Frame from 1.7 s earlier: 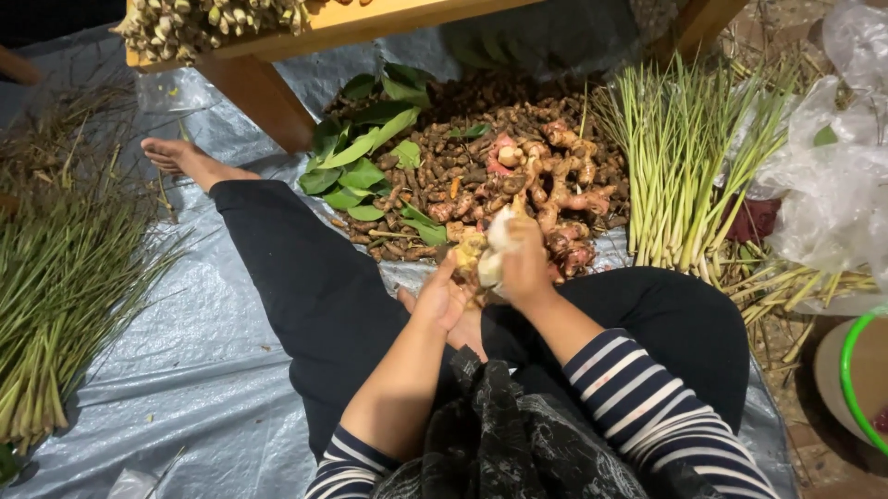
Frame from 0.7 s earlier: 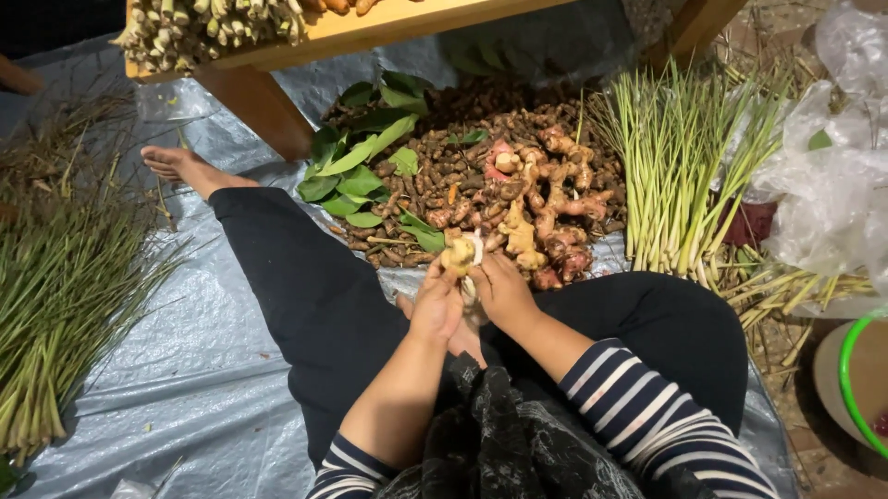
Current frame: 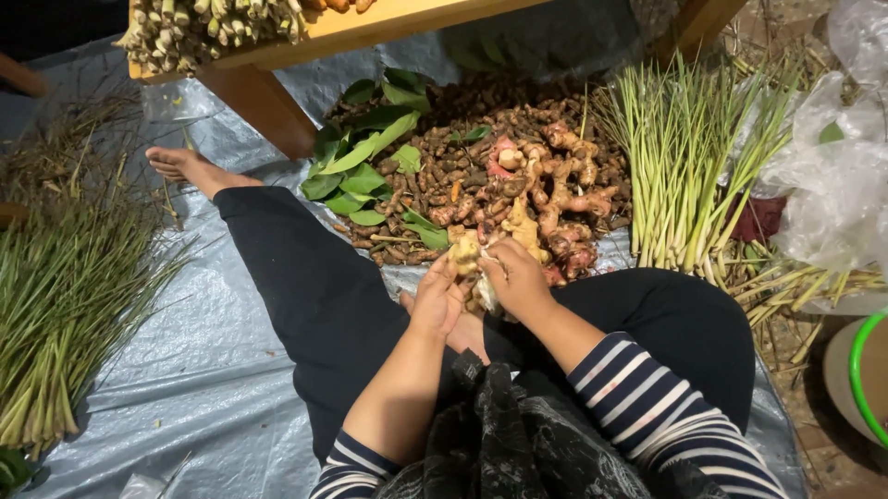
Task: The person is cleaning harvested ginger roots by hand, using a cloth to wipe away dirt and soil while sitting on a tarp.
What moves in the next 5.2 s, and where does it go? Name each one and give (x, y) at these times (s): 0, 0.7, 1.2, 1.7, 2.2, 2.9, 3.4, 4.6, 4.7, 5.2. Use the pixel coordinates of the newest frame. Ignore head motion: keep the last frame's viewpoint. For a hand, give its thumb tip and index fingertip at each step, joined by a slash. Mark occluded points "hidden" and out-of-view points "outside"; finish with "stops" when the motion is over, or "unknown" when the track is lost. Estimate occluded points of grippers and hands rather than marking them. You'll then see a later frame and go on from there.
white cloth: (486, 288) (497, 284) (491, 293) (544, 87) (538, 56) (638, 232) (633, 229) (551, 213) (531, 213) (505, 239)
small yellow ginger root: (465, 255) (464, 255) (475, 253) outside outside outside hidden hidden hidden hidden
large branched yellow ginger root: (522, 226) (522, 226) (522, 226) (522, 226) (522, 226) (522, 226) (522, 226) (495, 271) (487, 271) (505, 286)
left hand: (452, 263)/(458, 248) (447, 261)/(464, 258) (472, 273)/(471, 254) (475, 259)/(480, 257) (478, 249)/(478, 252) (473, 243)/(472, 246) (543, 249)/(519, 251) (486, 287)/(491, 268) (477, 277)/(483, 266) (498, 305)/(499, 278)
right hand: (479, 262)/(482, 259) (503, 246)/(496, 250) (476, 278)/(482, 237) outside outside (670, 208)/(650, 201) (681, 196)/(644, 186) (568, 202)/(571, 188) (541, 225)/(547, 212) (526, 234)/(525, 237)

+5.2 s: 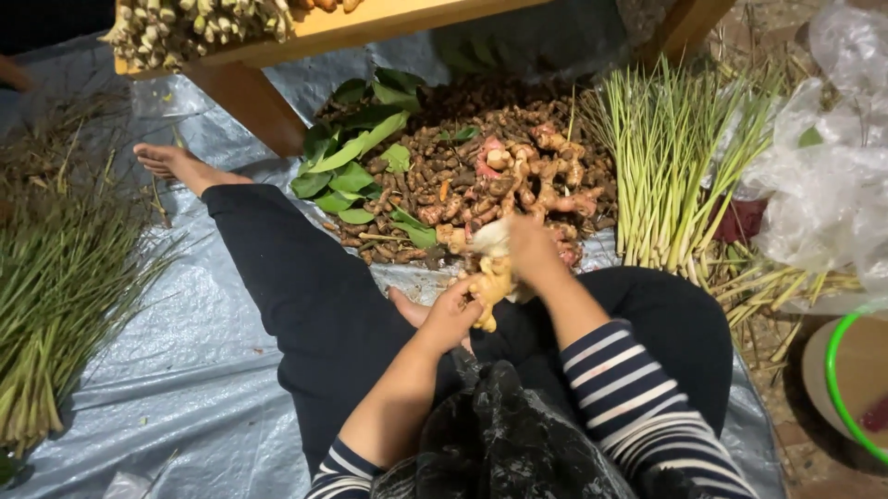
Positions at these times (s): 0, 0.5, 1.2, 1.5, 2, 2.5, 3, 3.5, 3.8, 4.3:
white cloth: (493, 241) (477, 252) (491, 244) (498, 250) (469, 259) (540, 230) (471, 234) (480, 237) (472, 250) (476, 256)
large branched yellow ginger root: (490, 288) (476, 296) (478, 288) (488, 289) (480, 298) (484, 270) (468, 287) (453, 261) (457, 274) (457, 267)
left hand: (484, 306)/(486, 280) (485, 301)/(480, 293) (484, 305)/(485, 286) (490, 307)/(489, 277) (473, 281)/(465, 266) (472, 284)/(473, 265) (449, 264)/(470, 263) (434, 255)/(450, 247) (447, 266)/(460, 257) (442, 266)/(453, 257)
right hand: (514, 236)/(513, 238) (470, 263)/(473, 260) (482, 257)/(481, 253) (514, 237)/(510, 243) (462, 270)/(467, 271) (582, 199)/(555, 199) (469, 263)/(464, 249) (481, 257)/(480, 245) (472, 276)/(467, 265) (476, 273)/(472, 262)

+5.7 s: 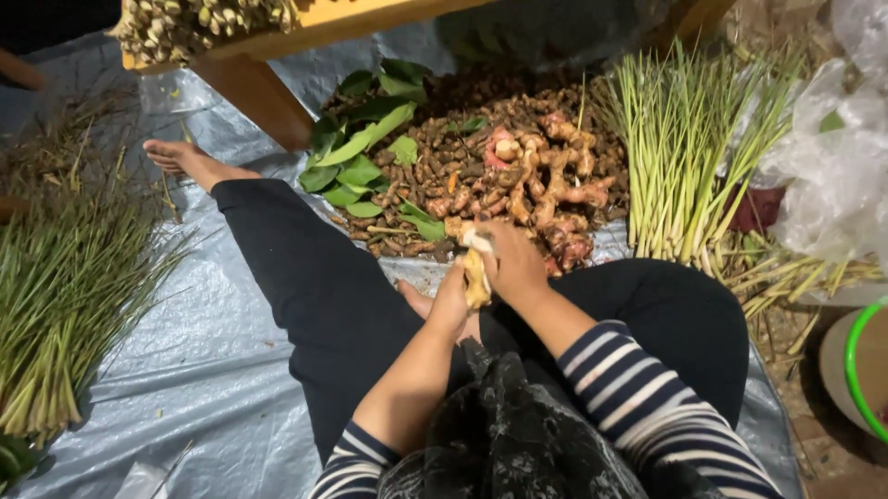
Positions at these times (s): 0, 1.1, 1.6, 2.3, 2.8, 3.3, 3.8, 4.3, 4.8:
white cloth: (479, 243) (479, 245) (485, 260) (485, 277) (485, 271) (483, 261) (476, 246) (485, 244) (472, 247)
large branched yellow ginger root: (475, 274) (455, 258) (471, 265) (473, 270) (464, 269) (459, 266) (456, 256) (470, 261) (463, 262)
left hand: (455, 253)/(474, 263) (428, 253)/(457, 247) (448, 261)/(448, 262) (459, 271)/(465, 259) (439, 265)/(456, 258) (435, 261)/(453, 255) (427, 256)/(451, 253) (444, 261)/(468, 258) (439, 257)/(457, 254)
right hand: (481, 250)/(477, 231) (485, 258)/(476, 255) (479, 248)/(479, 243) (484, 258)/(482, 247) (482, 265)/(479, 257) (481, 261)/(475, 256) (470, 272)/(459, 271) (475, 265)/(464, 268) (476, 266)/(462, 276)

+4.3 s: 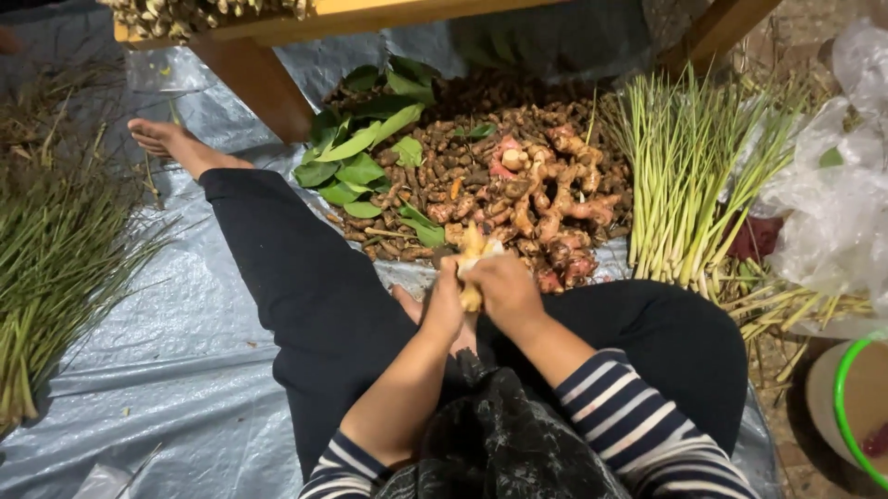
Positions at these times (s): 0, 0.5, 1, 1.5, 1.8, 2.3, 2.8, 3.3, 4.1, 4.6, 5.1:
white cloth: (488, 251) (475, 253) (477, 264) (475, 268) (490, 246) (498, 247) (476, 253) (488, 252) (484, 240) (498, 262) (497, 283)
large branched yellow ginger root: (470, 266) (462, 267) (454, 256) (447, 258) (464, 262) (466, 262) (469, 280) (467, 279) (476, 281) (484, 284) (482, 288)
left hand: (445, 265)/(467, 262) (438, 260)/(457, 257) (439, 259)/(447, 246) (440, 256)/(435, 250) (451, 262)/(453, 252) (463, 270)/(458, 256) (450, 260)/(463, 260) (443, 256)/(462, 270) (467, 265)/(475, 274) (486, 280)/(483, 271) (480, 278)/(488, 275)
right hand: (477, 272)/(466, 274) (478, 272)/(463, 282) (474, 280)/(460, 288) (472, 282)/(461, 289) (483, 266)/(473, 262) (476, 266)/(473, 260) (475, 270)/(470, 274) (476, 268)/(472, 272) (489, 261)/(476, 253) (509, 246)/(500, 245) (500, 258)/(496, 259)

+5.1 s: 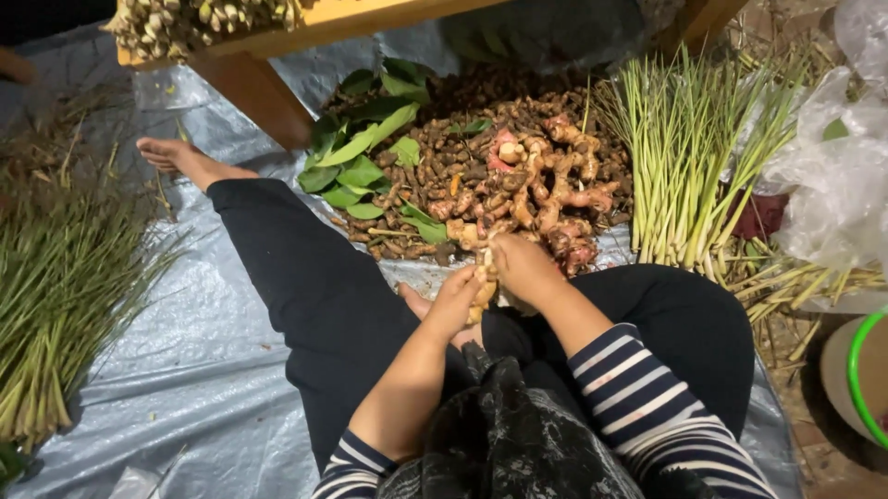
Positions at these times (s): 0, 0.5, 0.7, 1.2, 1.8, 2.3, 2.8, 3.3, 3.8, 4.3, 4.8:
white cloth: (497, 277) (465, 246) (465, 253) (464, 246) (462, 252) (453, 257) (447, 266) (449, 258) (461, 309) (462, 296) (435, 263)
large branched yellow ginger root: (483, 283) (455, 289) (454, 290) (456, 284) (428, 261) (429, 263) (427, 256) (415, 261) (440, 267) (435, 268) (446, 300)
left hand: (479, 273)/(488, 270) (436, 255)/(449, 250) (427, 255)/(426, 263) (428, 253)/(447, 246) (392, 239)/(422, 249) (421, 243)/(419, 248) (421, 257)/(424, 257) (390, 254)/(410, 238) (435, 265)/(432, 254) (420, 260)/(416, 251) (416, 245)/(410, 260)
right hand: (498, 252)/(494, 254) (462, 276)/(449, 250) (465, 286)/(451, 268) (472, 273)/(460, 259) (472, 269)/(459, 268) (466, 272)/(452, 272) (455, 281)/(443, 285) (462, 276)/(445, 267) (466, 279)/(460, 275) (464, 273)/(465, 271) (448, 293)/(444, 289)

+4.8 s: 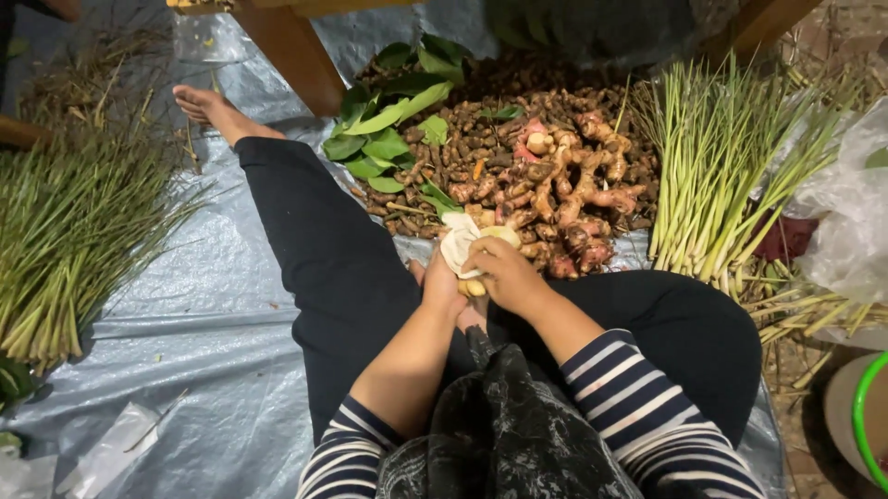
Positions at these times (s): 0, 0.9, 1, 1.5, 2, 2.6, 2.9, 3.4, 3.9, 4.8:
white cloth: (465, 241) (486, 226) (481, 232) (486, 232) (482, 236) (513, 236) (483, 228) (481, 239) (507, 238) (470, 259)
large branched yellow ginger root: (470, 280) (480, 272) (476, 276) (479, 276) (480, 280) (481, 259) (475, 279) (478, 282) (464, 253) (453, 247)
left hand: (447, 221)/(437, 236) (462, 233)/(480, 241) (458, 234)/(479, 246) (464, 234)/(481, 242) (459, 234)/(480, 247) (460, 231)/(477, 239) (443, 231)/(460, 239) (463, 236)/(479, 234) (444, 228)/(458, 220) (440, 227)/(435, 237)
right hand: (474, 273)/(471, 269) (500, 245)/(485, 244) (497, 251)/(483, 250) (501, 245)/(487, 246) (497, 249)/(482, 252) (531, 218)/(534, 209) (495, 259)/(490, 244) (489, 258)/(470, 257) (526, 225)/(520, 216) (499, 256)/(478, 262)

